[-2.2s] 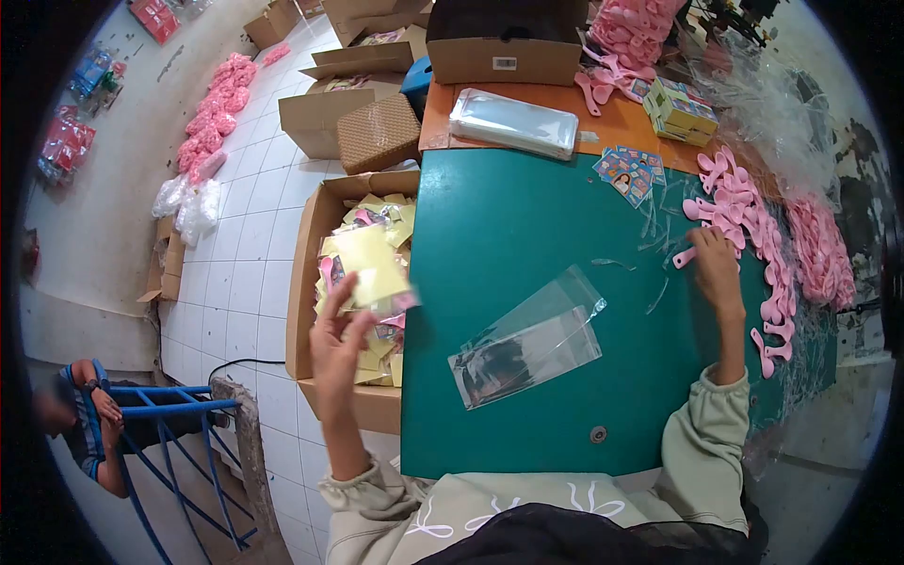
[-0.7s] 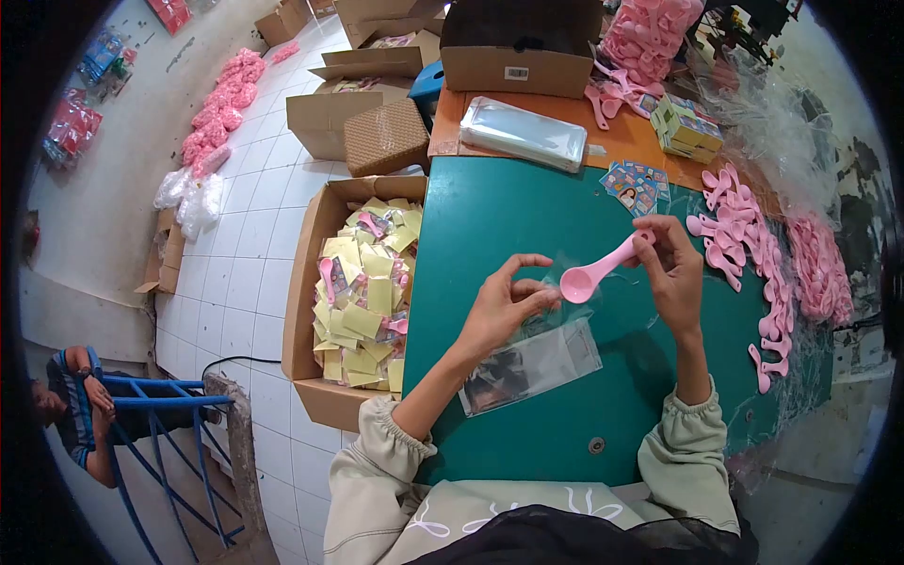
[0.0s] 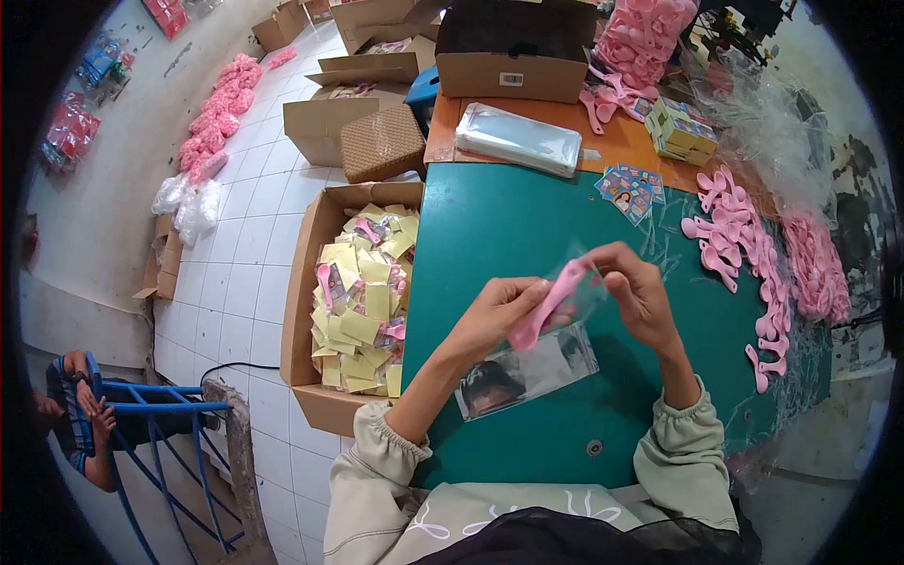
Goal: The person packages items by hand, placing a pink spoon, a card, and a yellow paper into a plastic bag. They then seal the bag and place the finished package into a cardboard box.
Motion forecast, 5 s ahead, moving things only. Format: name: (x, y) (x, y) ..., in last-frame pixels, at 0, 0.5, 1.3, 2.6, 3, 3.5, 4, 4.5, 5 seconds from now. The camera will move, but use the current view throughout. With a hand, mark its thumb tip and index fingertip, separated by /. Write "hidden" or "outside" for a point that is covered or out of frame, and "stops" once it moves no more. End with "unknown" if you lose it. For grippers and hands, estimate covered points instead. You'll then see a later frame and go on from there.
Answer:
pink plastic spoon: (548, 304) (531, 318) (528, 328) (564, 337) (545, 349) stops
clear plastic bag: (554, 299) (543, 279) (546, 294) (574, 328) (532, 330) stops
picture card with yellow back: hidden (628, 189) (619, 259) (564, 319) (532, 307) stops
thin stack of clear plastic bags: (525, 373) (525, 373) (525, 373) (525, 373) (525, 373) (525, 373) (525, 373) (525, 373) (481, 363)
left hand: (544, 281)/(564, 296) (514, 261)/(547, 265) (535, 271)/(555, 281) (508, 333)/(496, 286) (500, 382)/(496, 341) (502, 378)/(501, 345) (513, 363)/(492, 317) (518, 378)/(534, 363) (541, 404)/(536, 368)
right hand: (602, 273)/(590, 270) (624, 211)/(632, 198) (639, 255)/(633, 221) (590, 322)/(592, 302) (541, 399)/(540, 380) (527, 404)/(531, 393) (573, 430)/(579, 414) (610, 354)/(602, 325) (555, 368)/(557, 356)

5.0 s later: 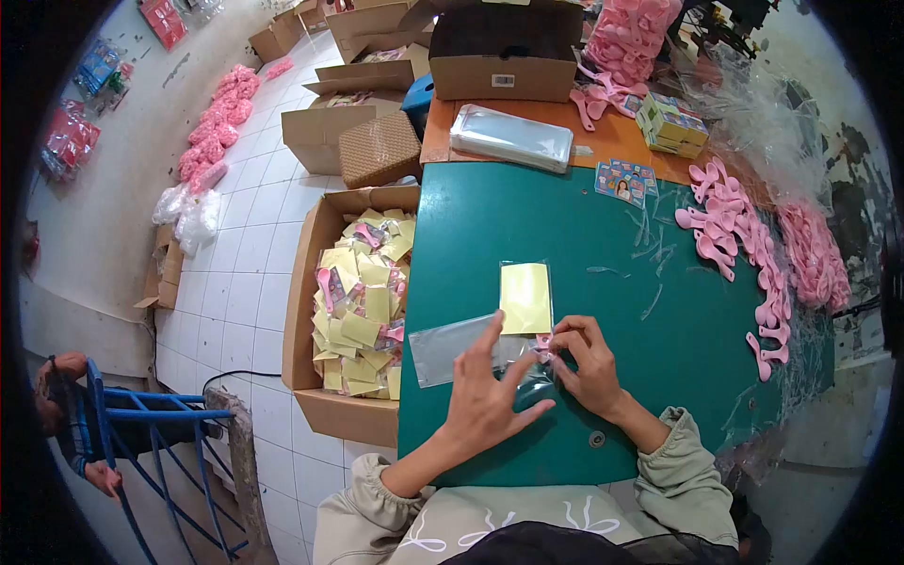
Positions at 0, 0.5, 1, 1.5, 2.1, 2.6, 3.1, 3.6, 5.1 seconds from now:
clear plastic bag: (527, 318) (525, 318) (530, 320) (527, 314) (527, 316) (527, 318) (336, 278) hidden hidden
picture card with yellow back: (525, 298) (525, 302) (529, 307) (525, 305) (526, 308) (525, 308) (333, 272) (349, 307) (349, 307)
pink plastic spoon: hidden hidden hidden hidden hidden hidden hidden (712, 252) (600, 307)
thin stack of clear plastic bags: (477, 347) (486, 343) (486, 343) (486, 343) (486, 343) (486, 343) (486, 343) (486, 343) (504, 347)
left hand: (541, 394)/(534, 356) (538, 387)/(541, 377) (508, 365)/(509, 357) (517, 363)/(509, 356) (517, 354)/(506, 343) (516, 357)/(508, 321) (329, 307)/(317, 288) (520, 325)/(518, 308) (528, 326)/(529, 316)
right hand: (554, 358)/(555, 345) (545, 360)/(548, 342) (556, 357)/(562, 351) (556, 340)/(552, 344) (556, 336)/(564, 335) (554, 343)/(551, 313) (707, 239)/(703, 229) (720, 260)/(721, 250) (626, 273)/(628, 270)

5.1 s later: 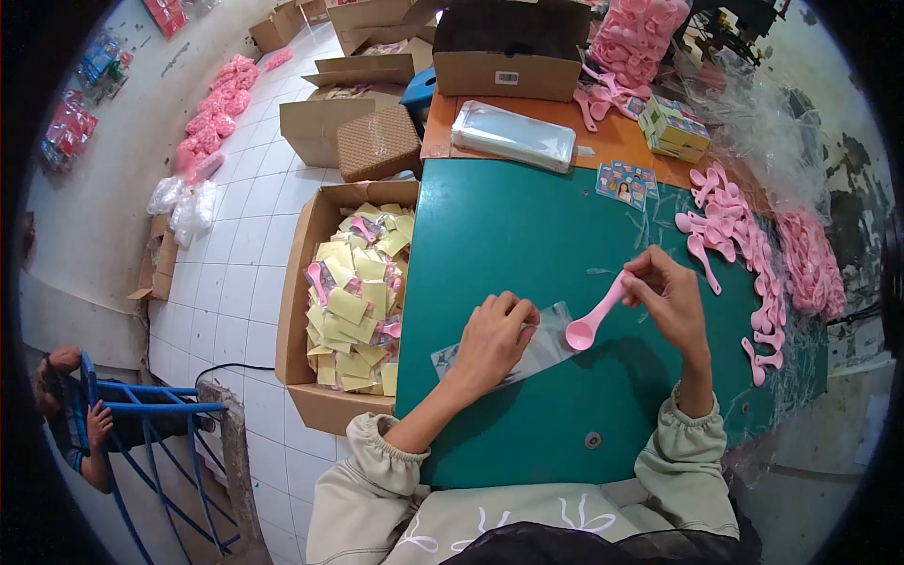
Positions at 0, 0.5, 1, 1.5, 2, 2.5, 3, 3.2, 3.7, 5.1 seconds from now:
pink plastic spoon: (600, 309) (608, 274) (593, 285) (565, 312) (537, 343) (516, 318) (505, 322) (507, 322) (513, 335) (513, 358)
clear plastic bag: (508, 346) (516, 341) (514, 343) (544, 340) (555, 324) (529, 291) (521, 292) (523, 294) (530, 315) (535, 344)
picture card with yellow back: hidden hidden hidden hidden hidden (622, 183) (630, 176) (629, 178) (592, 275) (554, 333)
left hand: (527, 326)/(529, 316) (526, 321)/(529, 313) (534, 318)/(534, 310) (544, 316)/(551, 301) (535, 311)/(559, 315) (501, 277)/(534, 282) (516, 263)/(535, 276) (521, 269)/(540, 277) (537, 282)/(546, 295) (555, 320)/(562, 284)
right hand: (627, 276)/(629, 274) (644, 253)/(648, 252) (641, 253)/(637, 251) (607, 280)/(604, 275) (663, 326)/(646, 316) (636, 188)/(637, 171) (656, 176)/(650, 160) (658, 178)/(646, 163) (615, 251)/(596, 240) (582, 327)/(574, 307)

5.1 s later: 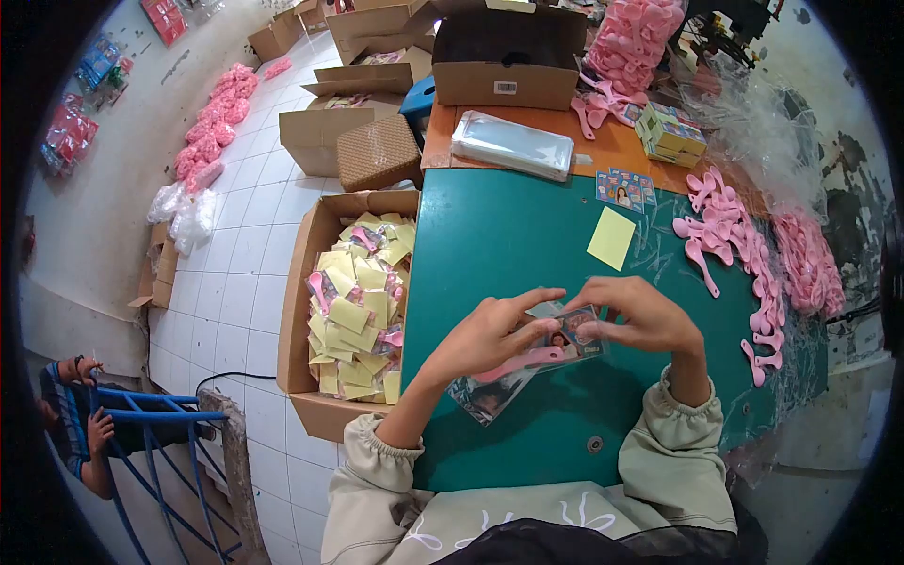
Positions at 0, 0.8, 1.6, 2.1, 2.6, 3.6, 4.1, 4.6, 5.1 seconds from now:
pink plastic spoon: (516, 364) (551, 342) (538, 320) (533, 334) (542, 327) (539, 348) (422, 319) hidden hidden
clear plastic bag: (537, 350) (555, 325) (521, 305) (517, 313) (524, 316) (517, 315) (403, 281) hidden hidden
picture card with yellow back: (555, 339) (545, 320) (521, 282) (516, 293) (519, 290) (516, 306) (400, 273) hidden hidden
pink plastic spoon: (701, 267) (701, 267) (701, 267) (701, 267) (701, 267) (701, 267) (701, 267) (717, 258) (603, 324)
clear plastic bag: hidden hidden hidden hidden hidden hidden (515, 353) (532, 352) (534, 354)
left hand: (556, 326)/(562, 291) (512, 337)/(511, 289) (497, 359)/(495, 324) (507, 344)/(503, 309) (512, 348)/(530, 340) (506, 352)/(495, 336) (389, 328)/(381, 294) (534, 330)/(531, 308) (535, 327)/(530, 317)
right hand: (582, 333)/(574, 313) (579, 317)/(584, 318) (523, 379)/(523, 360) (529, 406)/(533, 393) (595, 350)/(601, 303) (545, 338)/(555, 334) (687, 265)/(691, 255) (725, 263)/(724, 258) (617, 308)/(620, 302)

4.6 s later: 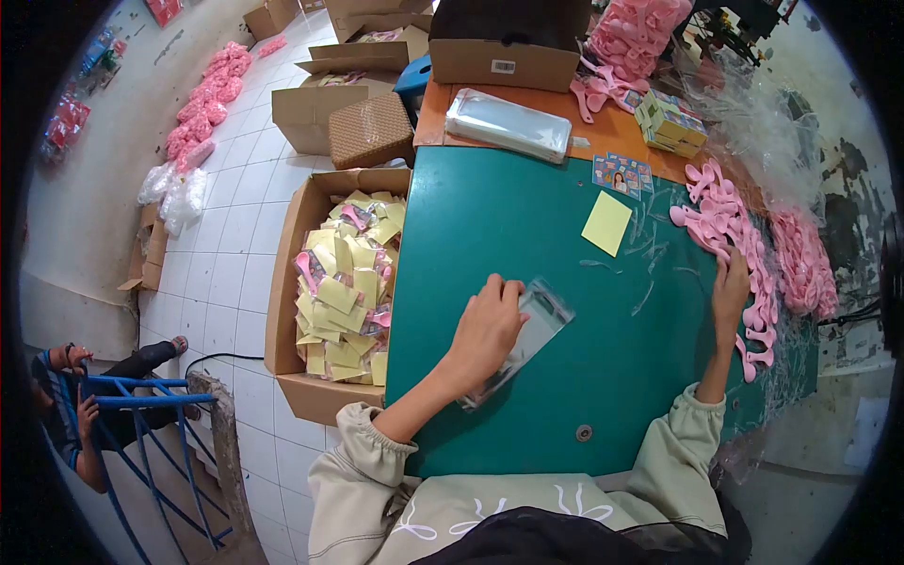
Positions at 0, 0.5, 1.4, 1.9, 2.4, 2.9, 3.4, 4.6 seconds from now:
pink plastic spoon: (718, 250) (603, 311) (581, 296) (515, 328) (500, 331) (501, 337) (500, 340) (563, 335)
clear plastic bag: (523, 336) (525, 338) (535, 341) (528, 302) (519, 298) (523, 311) (524, 321) (568, 325)
picture card with yellow back: (606, 223) (606, 223) (606, 223) (606, 223) (598, 207) (589, 287) (578, 278) (554, 316)
left hand: (525, 314)/(522, 291) (526, 311)/(521, 300) (537, 314)/(544, 294) (507, 283)/(527, 299) (502, 280)/(522, 287) (513, 288)/(532, 295) (512, 286)/(526, 297) (509, 322)/(505, 273)
right hand: (722, 256)/(721, 250) (611, 294)/(615, 289) (594, 279)/(608, 268) (586, 262)/(577, 241) (618, 227)/(619, 211) (617, 265)/(611, 241) (619, 269)/(615, 231) (589, 316)/(595, 311)

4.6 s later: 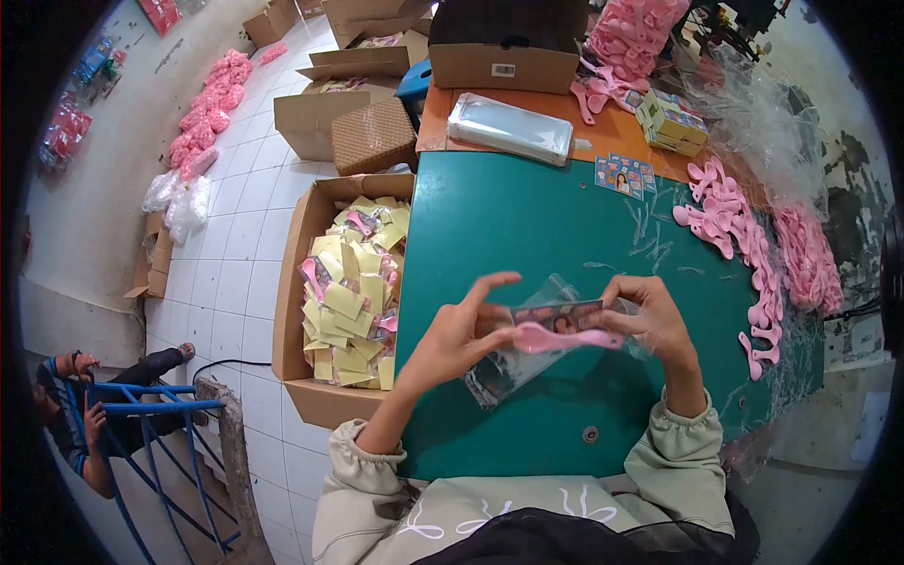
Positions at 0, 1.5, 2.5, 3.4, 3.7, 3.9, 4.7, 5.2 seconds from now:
pink plastic spoon: (565, 339) (533, 327) (543, 328) (542, 326) (476, 309) hidden hidden hidden
clear plastic bag: (572, 328) (516, 308) (525, 308) (520, 294) (455, 265) (329, 257) hidden hidden
picture card with yellow back: (558, 319) (513, 285) (522, 286) (518, 282) (455, 251) (327, 249) hidden hidden
pink plastic spoon: hidden hidden hidden hidden hidden hidden (644, 263) (607, 262)
left hand: (514, 326)/(510, 277) (498, 336)/(490, 288) (504, 348)/(502, 341) (510, 339)/(501, 308) (434, 318)/(421, 271) (318, 298)/(304, 274) (527, 310)/(529, 288) (536, 302)/(519, 285)
right hand: (593, 318)/(599, 313) (563, 414)/(566, 395) (554, 345)/(556, 333) (547, 324)/(543, 300) (658, 291)/(647, 289) (720, 236)/(724, 226) (657, 284)/(647, 252) (635, 252)/(634, 234)

